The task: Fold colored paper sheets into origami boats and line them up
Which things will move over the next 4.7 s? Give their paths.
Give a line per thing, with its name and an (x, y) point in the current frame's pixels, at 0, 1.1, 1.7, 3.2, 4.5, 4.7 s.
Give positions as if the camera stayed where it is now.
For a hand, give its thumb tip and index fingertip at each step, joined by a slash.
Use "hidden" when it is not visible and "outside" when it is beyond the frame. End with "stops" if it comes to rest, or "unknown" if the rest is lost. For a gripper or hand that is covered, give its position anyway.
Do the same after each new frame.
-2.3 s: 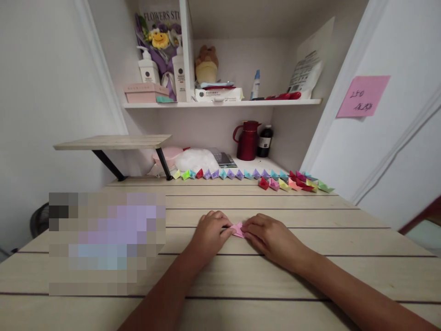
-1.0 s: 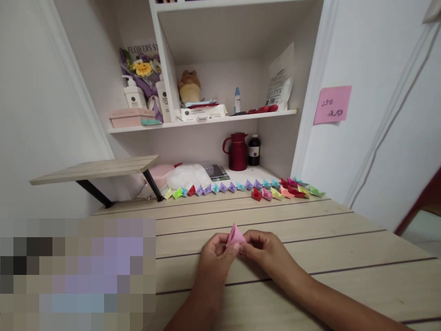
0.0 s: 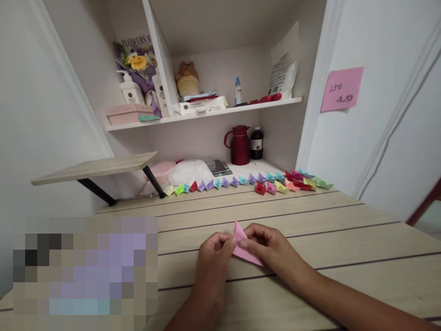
pink folded origami paper: (243, 246) (248, 244) (248, 242) (252, 250) (244, 255) (244, 256)
left hand: (240, 238)/(238, 246) (243, 239)/(241, 242) (242, 237)/(240, 243) (244, 242)/(244, 254) (240, 258)/(235, 268) (238, 261)/(235, 256)
right hand: (240, 242)/(246, 248) (248, 228)/(252, 247) (246, 231)/(249, 245) (252, 251)/(249, 243) stops

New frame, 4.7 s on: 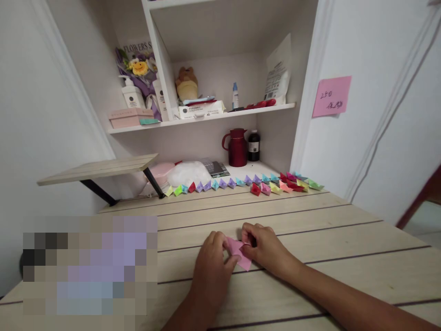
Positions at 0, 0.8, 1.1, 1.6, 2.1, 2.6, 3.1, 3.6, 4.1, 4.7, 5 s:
pink folded origami paper: (238, 252) (244, 256) (245, 258) (244, 260) (243, 258) (245, 258) stops
left hand: (232, 257)/(230, 252) (231, 252)/(236, 252) (231, 257)/(238, 252) (235, 259)/(236, 262) (236, 259)/(239, 264) (237, 253)/(237, 264) (235, 253)/(233, 258) (233, 253)/(231, 258) (236, 253)/(245, 239) (233, 270)/(247, 250) (234, 270)/(246, 250)
right hand: (246, 247)/(246, 246) (257, 255)/(239, 239) (255, 255)/(244, 255) (252, 257)/(246, 263) (253, 257)/(251, 258) (250, 246)/(254, 256) (250, 247)/(253, 252) (248, 246)/(255, 253) (247, 245)/(254, 250) (257, 240)/(251, 237) (252, 254)/(252, 261)

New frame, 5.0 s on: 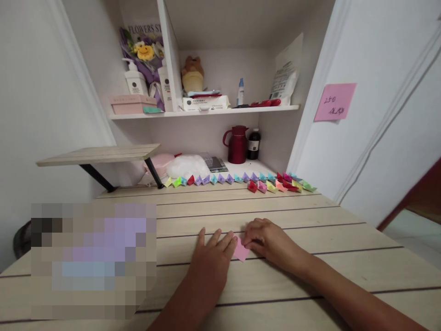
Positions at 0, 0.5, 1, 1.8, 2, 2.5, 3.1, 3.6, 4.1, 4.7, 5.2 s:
pink folded origami paper: (240, 249) (237, 247) (236, 247) (237, 239) (235, 231) (238, 240) (236, 222) (235, 232) (231, 240) stops
left hand: (227, 257)/(239, 241) (223, 263)/(230, 249) (232, 251)/(229, 247) (234, 254)/(225, 230) (231, 241)/(227, 229) (234, 240)/(240, 245) (221, 231)/(213, 215) (225, 237)/(231, 244) (223, 246)/(225, 255) (224, 240)/(224, 246) (224, 247)/(235, 243)
right hand: (246, 244)/(245, 251) (248, 243)/(248, 253) (243, 249)/(247, 248) (239, 240)/(243, 237) (239, 233)/(245, 230) (241, 235)/(234, 239) (239, 226)/(241, 227) (242, 234)/(233, 227) (242, 244)/(238, 247) (235, 237)/(237, 241) (237, 247)/(233, 243)

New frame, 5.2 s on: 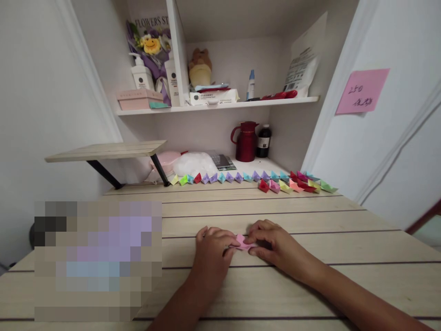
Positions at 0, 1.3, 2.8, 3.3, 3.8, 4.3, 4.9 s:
left hand: (234, 250)/(247, 247) (235, 248)/(236, 244) (234, 246)/(241, 236) (234, 248)/(244, 242) stops
right hand: (250, 251)/(245, 246) (249, 248)/(248, 251) (247, 240)/(252, 239) (249, 240)/(245, 242) (252, 234)/(245, 240) (249, 252)/(244, 240) (248, 242)/(242, 240)

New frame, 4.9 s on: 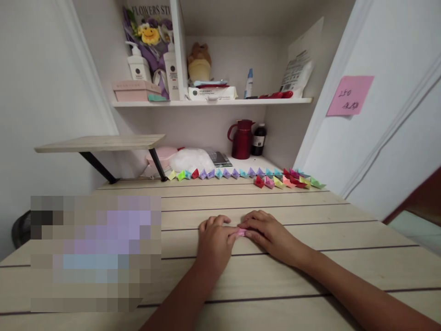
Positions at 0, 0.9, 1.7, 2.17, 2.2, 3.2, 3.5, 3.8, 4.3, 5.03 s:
pink folded origami paper: (240, 233) (230, 216) (231, 219) (226, 213) (225, 211) (223, 212) (230, 217) (232, 220) (233, 220) (238, 223)
left hand: (236, 234)/(244, 230) (230, 221)/(228, 214) (231, 216)/(228, 225) (224, 211)/(224, 220) (223, 210)/(223, 219) (218, 209)/(218, 222) (224, 212)/(222, 226) (226, 215)/(225, 227) (227, 214)/(224, 227) (233, 215)/(237, 217)
right hand: (246, 232)/(240, 231) (230, 211)/(240, 223) (232, 215)/(234, 219) (229, 213)/(233, 228) (228, 215)/(231, 231) (241, 210)/(233, 202) (240, 219)/(227, 216) (237, 222)/(225, 218) (240, 220)/(228, 221) (242, 223)/(237, 225)

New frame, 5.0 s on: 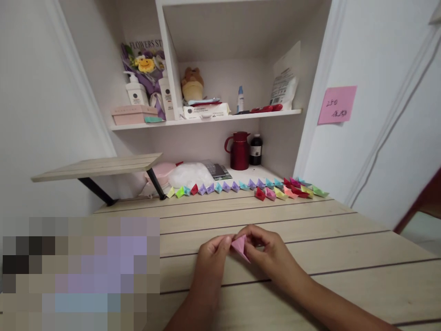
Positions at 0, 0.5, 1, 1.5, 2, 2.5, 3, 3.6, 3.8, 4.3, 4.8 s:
pink folded origami paper: (240, 246) (237, 251) (236, 249) (235, 249) (233, 247) (228, 249) (229, 247) (240, 249) (232, 239) (236, 247) (234, 249)
left hand: (234, 238)/(239, 239) (228, 236)/(241, 245) (232, 240)/(235, 241) (232, 243)/(235, 243) (226, 237)/(230, 238) (224, 237)/(227, 245) (222, 234)/(230, 250) (239, 245)/(240, 246) (230, 239)/(230, 245) (236, 246)/(236, 252) (232, 246)/(235, 251)
right hand: (244, 246)/(239, 249) (243, 245)/(236, 249) (240, 241)/(235, 221) (235, 254)/(246, 259) (237, 250)/(249, 258) (233, 247)/(235, 257) (233, 248)/(236, 264) (245, 248)/(250, 270) (245, 226)/(242, 245) (239, 243)/(238, 250) (239, 245)/(235, 243)

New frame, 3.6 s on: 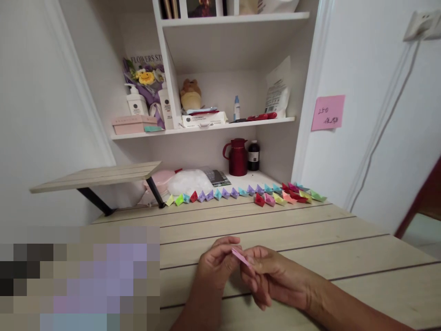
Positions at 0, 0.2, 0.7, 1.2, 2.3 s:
pink folded origami paper: (242, 258) (233, 247) (238, 256) (236, 259) (240, 265)
left hand: (240, 255)/(241, 255) (231, 248)/(232, 254) (238, 256)/(238, 261) (233, 255)/(237, 260) (233, 260)/(239, 264)
right hand: (247, 257)/(252, 280) (246, 234)/(243, 254) (240, 252)/(240, 260) (240, 254)/(236, 252) (243, 254)/(243, 266)

